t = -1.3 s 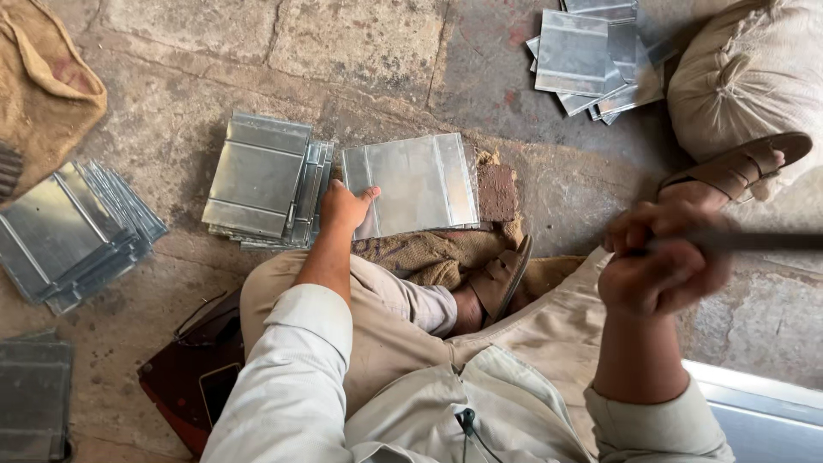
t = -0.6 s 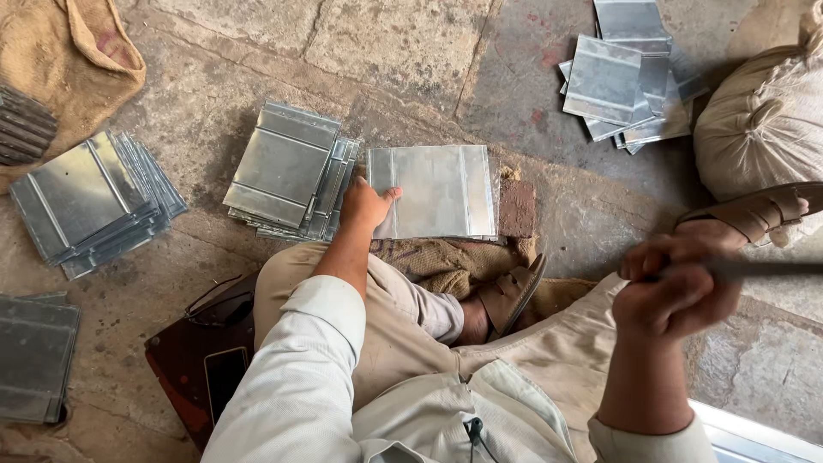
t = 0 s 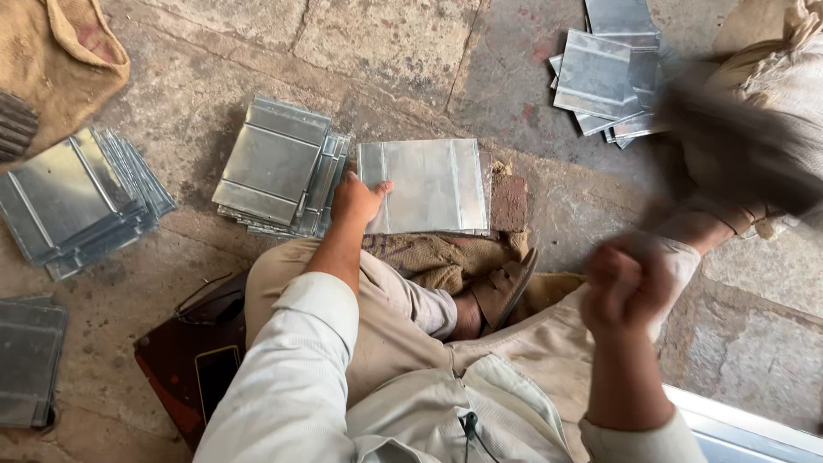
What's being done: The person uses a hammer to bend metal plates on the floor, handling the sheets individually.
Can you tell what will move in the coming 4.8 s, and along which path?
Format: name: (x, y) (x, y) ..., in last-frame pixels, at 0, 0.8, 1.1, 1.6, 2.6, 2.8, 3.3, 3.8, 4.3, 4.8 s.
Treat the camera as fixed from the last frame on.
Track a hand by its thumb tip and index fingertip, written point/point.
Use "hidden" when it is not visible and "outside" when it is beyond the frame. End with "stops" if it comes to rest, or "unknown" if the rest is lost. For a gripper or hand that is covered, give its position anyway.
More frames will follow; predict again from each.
hammer: (694, 186) (757, 301) (488, 222) (619, 282) (498, 247) (490, 260) (622, 203) (521, 185) (517, 235) (521, 245)
shiny metal sheet: (423, 186) (423, 187) (421, 183) (422, 187) (418, 184) (418, 186) (421, 206) (419, 209) (413, 197) (419, 197)
left hand: (392, 188)/(353, 183) (391, 186)/(355, 185) (389, 186)/(354, 185) (391, 187)/(354, 185) (387, 185)/(352, 182) (385, 187)/(348, 180) (389, 201)/(350, 175) (387, 202)/(346, 177) (364, 175)/(361, 179) (356, 184)/(358, 192)
right hand: (622, 256)/(608, 255) (619, 278)/(605, 275) (500, 268)/(506, 267) (535, 279)/(535, 274) (511, 298)/(516, 297) (502, 302)/(512, 303) (578, 255)/(569, 254) (515, 216)/(516, 229) (518, 251)/(507, 267) (522, 267)/(510, 275)

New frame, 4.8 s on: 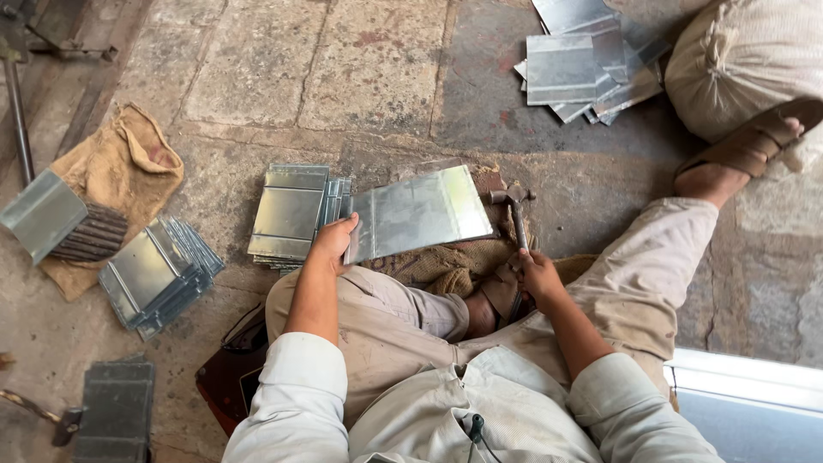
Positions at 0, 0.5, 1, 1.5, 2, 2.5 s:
hammer: (518, 231) (531, 190) (495, 213) (520, 234) stops
shiny metal sheet: (417, 212) (407, 228) (404, 225) (410, 215) (410, 201) (407, 199)
left hand: (357, 215)/(364, 222) (365, 228)/(346, 221) (364, 226)/(344, 221) (355, 212)/(362, 213) (345, 209)/(355, 210) (351, 215)/(357, 200)
right hand: (524, 251)/(516, 263) (525, 223)/(530, 212) (503, 235)/(510, 229) (524, 253)/(519, 260) (515, 253)/(511, 261) (516, 254)/(515, 260)

